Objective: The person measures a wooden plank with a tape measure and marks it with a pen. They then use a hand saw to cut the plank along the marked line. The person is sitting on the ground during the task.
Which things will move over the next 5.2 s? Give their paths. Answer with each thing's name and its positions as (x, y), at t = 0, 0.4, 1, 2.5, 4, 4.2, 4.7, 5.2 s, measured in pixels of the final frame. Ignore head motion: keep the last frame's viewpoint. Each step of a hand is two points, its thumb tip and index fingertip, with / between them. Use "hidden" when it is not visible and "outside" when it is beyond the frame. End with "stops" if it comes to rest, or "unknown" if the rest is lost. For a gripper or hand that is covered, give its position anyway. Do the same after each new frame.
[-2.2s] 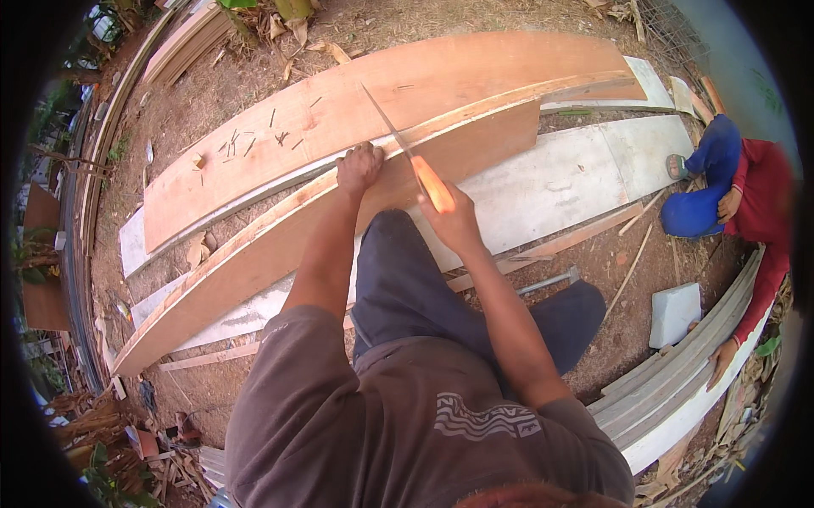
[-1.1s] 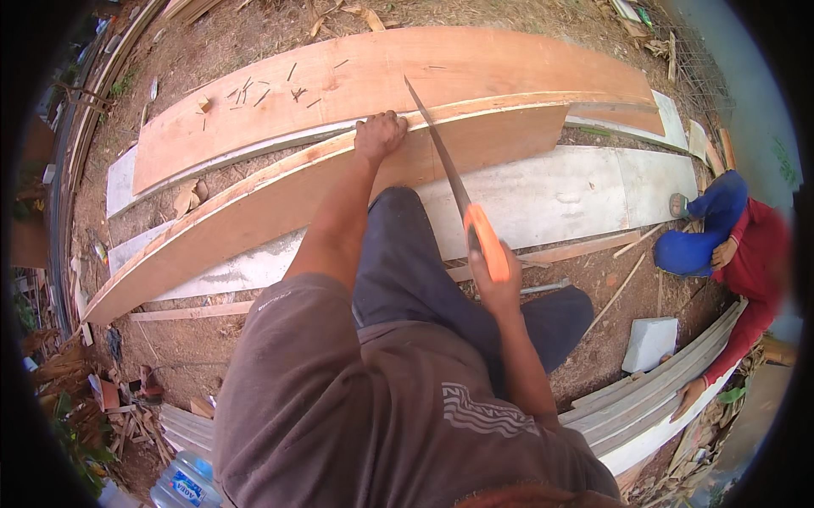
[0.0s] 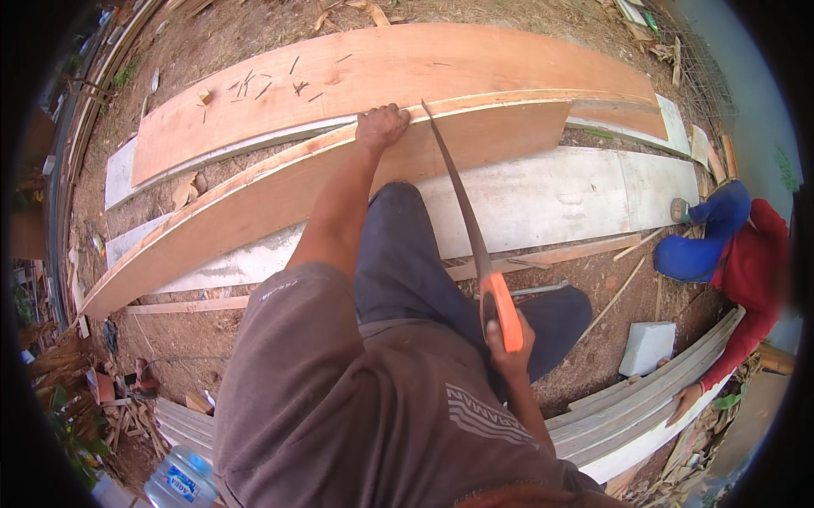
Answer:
hand saw with orange handle: (481, 254) (450, 150) (473, 221) (467, 207) (461, 203) (483, 253) (477, 256) (474, 254)
long plywood panel with edge battens: (309, 182) (304, 184) (307, 181) (309, 183) (295, 185) (290, 184) (326, 167) (324, 170)
left hand: (405, 119)/(393, 119) (404, 122)/(392, 120) (403, 117)/(391, 117) (403, 116)/(396, 117) (391, 117)/(386, 116) (386, 114)/(381, 113) (373, 112)/(372, 107) (371, 111)/(371, 106)
right hand: (488, 301)/(494, 282) (462, 199)/(466, 191) (484, 273)/(489, 258) (479, 260)/(485, 243) (469, 260)/(478, 253) (482, 297)/(493, 285) (475, 312)/(489, 289) (469, 312)/(480, 296)

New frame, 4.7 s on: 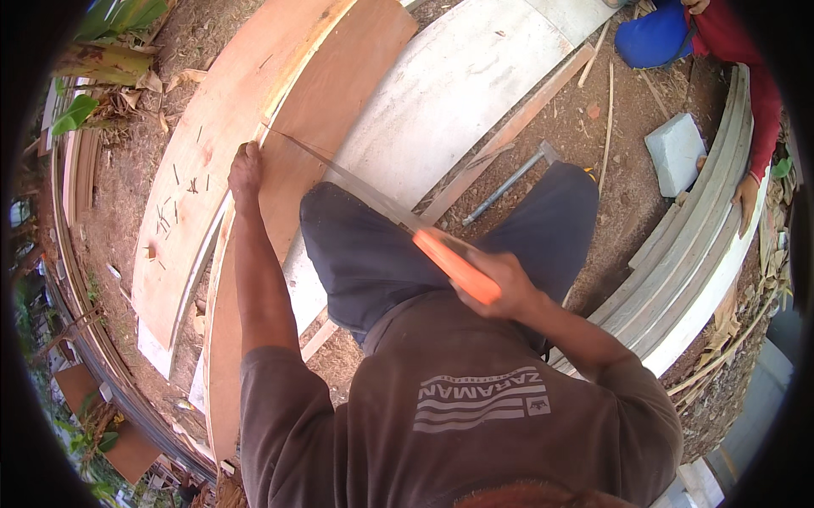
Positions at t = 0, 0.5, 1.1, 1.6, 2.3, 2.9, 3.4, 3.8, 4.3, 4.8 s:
hand saw with orange handle: (401, 216) (405, 208) (362, 174) (400, 190) (360, 172) (418, 199) (428, 200) (377, 173) (371, 175) (572, 126)
long plywood panel with edge battens: (261, 222) (260, 227) (259, 221) (258, 215) (264, 222) (260, 226) (258, 225) (258, 230) (265, 229) (252, 247)
left hand: (253, 150)/(249, 147) (250, 151)/(247, 149) (247, 147)/(244, 146) (247, 149)/(244, 148) (252, 151)/(246, 153) (249, 156)/(246, 158) (249, 159)/(243, 159) (246, 157)/(242, 160) (250, 161)/(250, 165) (259, 150)/(254, 155)
right hand: (441, 268)/(435, 239) (436, 271)/(436, 247) (415, 224)/(419, 208) (434, 240)/(435, 219) (394, 220)/(404, 207) (449, 256)/(453, 241) (454, 259)/(452, 240) (415, 229)/(421, 218) (409, 230)/(408, 215) (602, 216)/(609, 204)

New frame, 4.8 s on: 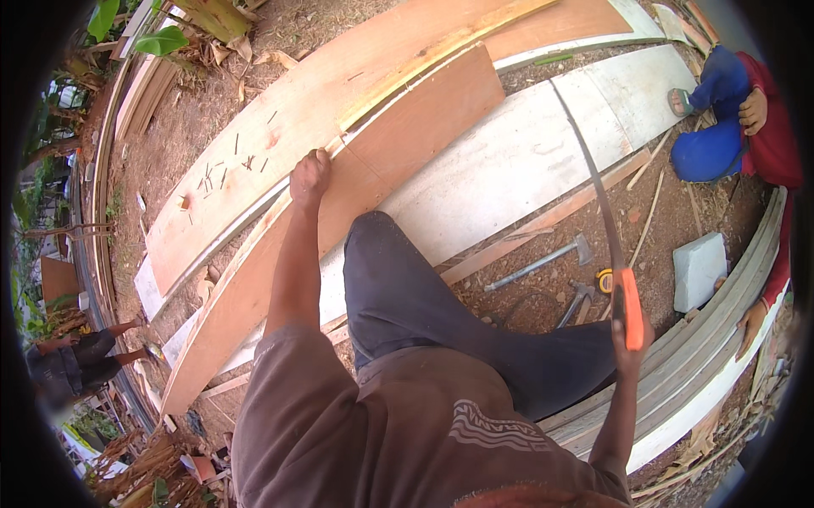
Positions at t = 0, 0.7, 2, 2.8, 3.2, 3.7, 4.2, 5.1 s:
hand saw with orange handle: (610, 231) (550, 153) (550, 165) (550, 165) (553, 162) (529, 145) (399, 194) (368, 166)
long plywood panel with edge battens: (286, 241) (278, 234) (226, 208) (257, 216) (253, 226) (261, 218) (259, 227) (261, 235)
sawn-off wooden batten: (445, 51) (445, 51) (374, 119) (336, 169) (345, 179) stops
left hand: (325, 156)/(318, 159) (343, 193)/(318, 148) (287, 154)/(252, 114) (326, 154)/(302, 117) (327, 154)/(299, 119) (326, 152)/(298, 115) (327, 150)/(297, 120) (331, 150)/(303, 122)
right hand: (613, 318)/(622, 309) (525, 196)/(535, 185) (425, 202)/(434, 169) (404, 228)/(410, 199) (531, 216)/(541, 205) (516, 217)/(524, 208) (456, 255)/(467, 250) (409, 196)/(420, 194)

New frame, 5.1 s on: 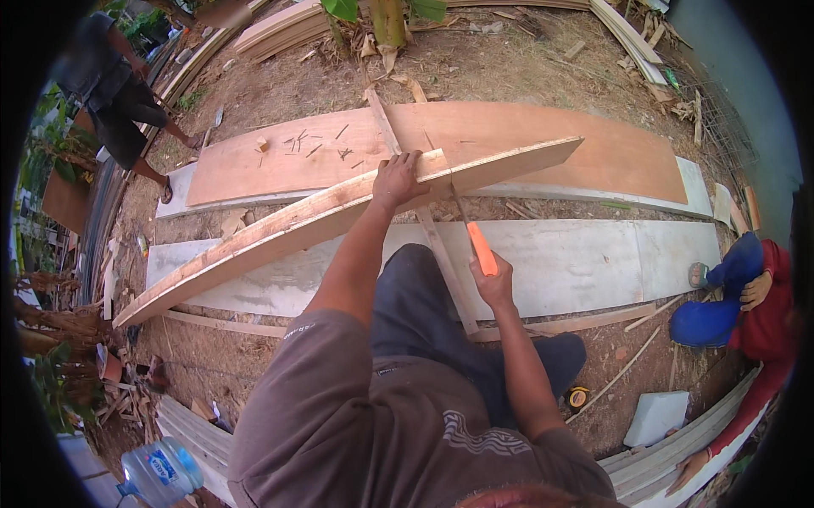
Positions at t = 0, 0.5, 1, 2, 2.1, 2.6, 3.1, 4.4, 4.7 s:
hand saw with orange handle: (466, 221) (469, 229) (460, 204) (461, 212) (482, 270) (489, 291) (489, 291) (476, 251) (457, 197)
long plywood panel with edge battens: (331, 218) (297, 225) (301, 226) (324, 214) (324, 213) (320, 212) (315, 212) stops
left hand: (427, 190)/(419, 155) (430, 183)/(417, 149) (430, 188)/(416, 153) (426, 171)/(413, 140) (426, 168)/(413, 138) (424, 168)/(412, 138) (423, 164)/(410, 137) stops
right hand: (473, 259)/(480, 262) (480, 273)/(485, 276) (470, 245)/(476, 249) (474, 254)/(480, 257) (492, 310)/(498, 299) (500, 330)/(505, 319) (502, 331)/(505, 317) (484, 286)/(487, 275) (468, 237)/(471, 235)

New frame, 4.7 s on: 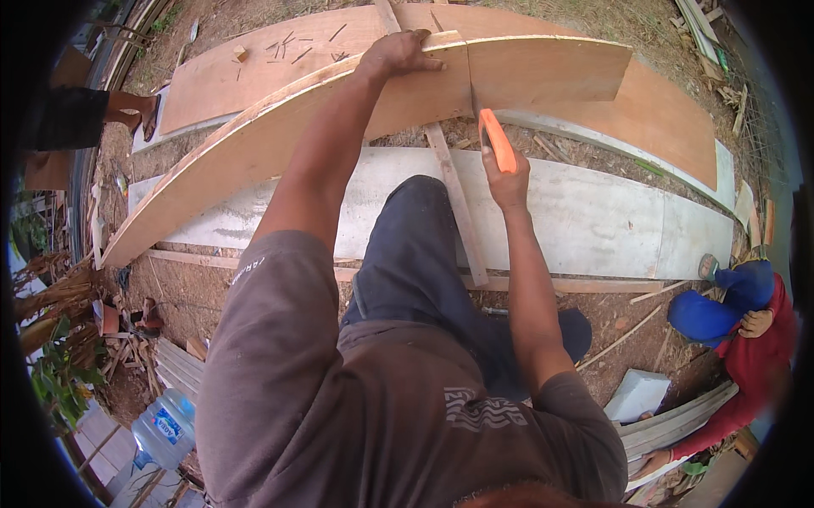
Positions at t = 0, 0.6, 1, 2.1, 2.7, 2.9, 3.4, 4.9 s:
hand saw with orange handle: (486, 124) (494, 165) (487, 134) (505, 250) (478, 131) (488, 180) (501, 213) (498, 208)
long plywood panel with edge battens: (293, 127) (292, 128) (291, 124) (309, 112) (315, 108) (311, 107) (318, 110) (311, 112)
left hand: (440, 68)/(425, 34) (439, 69)/(425, 36) (437, 63)/(422, 32) (426, 61)/(407, 29) stops
right hand: (491, 173)/(494, 169) (499, 214)/(504, 208) (495, 184)/(502, 187) (501, 281)/(513, 254) (481, 196)/(487, 187) (485, 235)/(495, 215) (496, 263)/(503, 240) (493, 253)/(500, 230)

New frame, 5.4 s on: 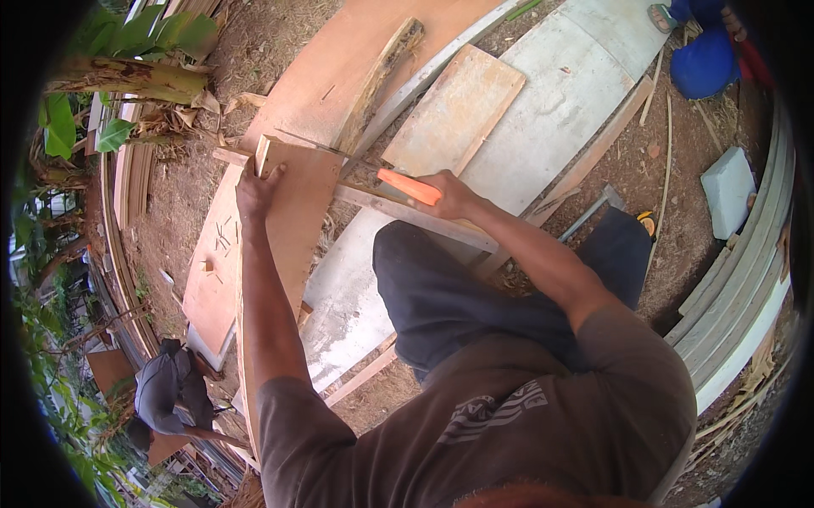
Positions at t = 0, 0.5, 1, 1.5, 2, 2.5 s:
hand saw with orange handle: (371, 170) (487, 114) (507, 112) (507, 123) (500, 140) (505, 113)
long plywood panel with edge battens: (273, 260) (276, 313) (286, 343) (273, 339) (261, 333) (251, 326)
left hand: (283, 166)/(254, 156) (321, 172)/(281, 160) (343, 171)/(309, 149) (319, 154)/(275, 139) (289, 175)/(258, 165) (403, 320)/(385, 316)
right hand: (418, 208)/(412, 190) (490, 180)/(502, 170) (505, 179)/(504, 153) (508, 191)/(504, 170) (527, 208)/(521, 188) (524, 167)/(524, 136)

